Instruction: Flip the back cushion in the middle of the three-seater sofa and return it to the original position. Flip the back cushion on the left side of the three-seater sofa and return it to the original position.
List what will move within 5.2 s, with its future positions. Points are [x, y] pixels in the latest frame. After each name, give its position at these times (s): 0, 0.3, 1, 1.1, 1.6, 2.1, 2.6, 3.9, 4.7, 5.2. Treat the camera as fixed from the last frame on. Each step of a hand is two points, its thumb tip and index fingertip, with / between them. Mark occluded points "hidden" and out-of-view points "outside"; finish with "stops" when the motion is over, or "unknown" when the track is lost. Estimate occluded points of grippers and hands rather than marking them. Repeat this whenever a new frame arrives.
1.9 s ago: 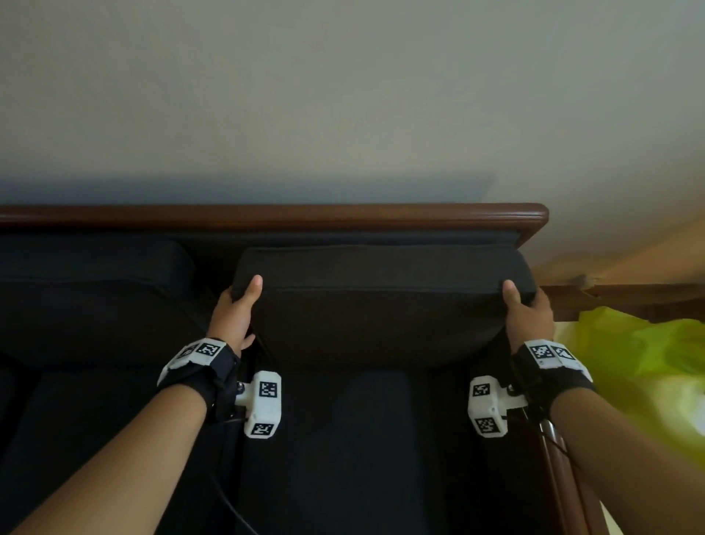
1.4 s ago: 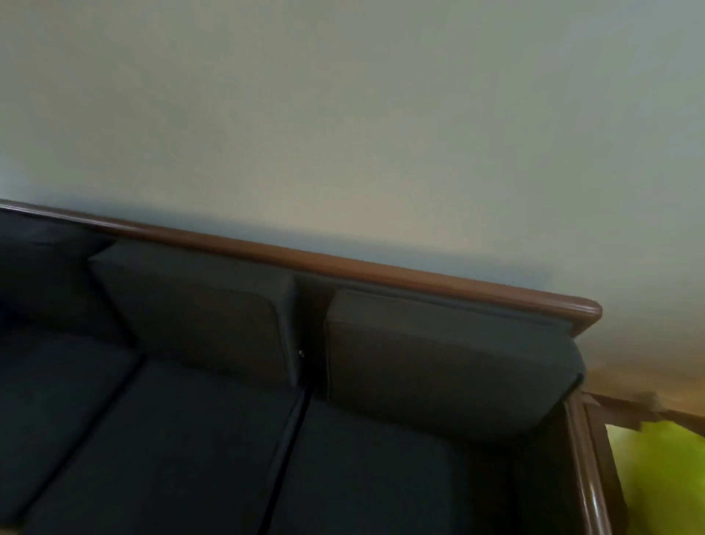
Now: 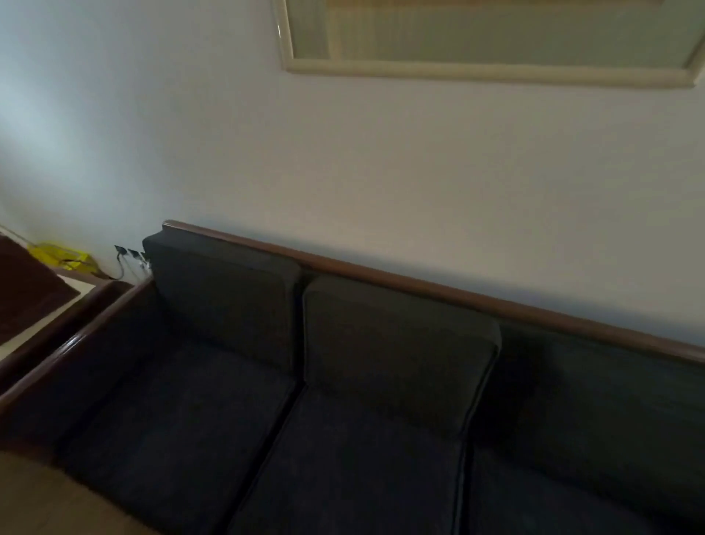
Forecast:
dark gray back cushion: [226, 298] [226, 298] [226, 298] [226, 298] [226, 298] [226, 298] [226, 298] [226, 298] [219, 276] [206, 264]

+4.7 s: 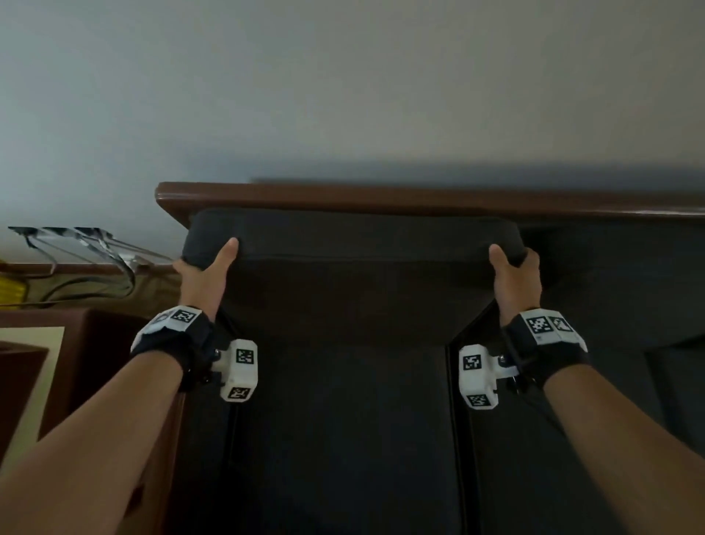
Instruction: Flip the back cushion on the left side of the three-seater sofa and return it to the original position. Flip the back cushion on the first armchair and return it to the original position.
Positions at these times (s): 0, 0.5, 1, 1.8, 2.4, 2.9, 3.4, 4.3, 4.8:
dark gray back cushion: [352, 276] [357, 277] [368, 338] [368, 338] hidden hidden hidden hidden hidden
left hand: [231, 236]/[180, 253] [235, 233]/[199, 252] unknown

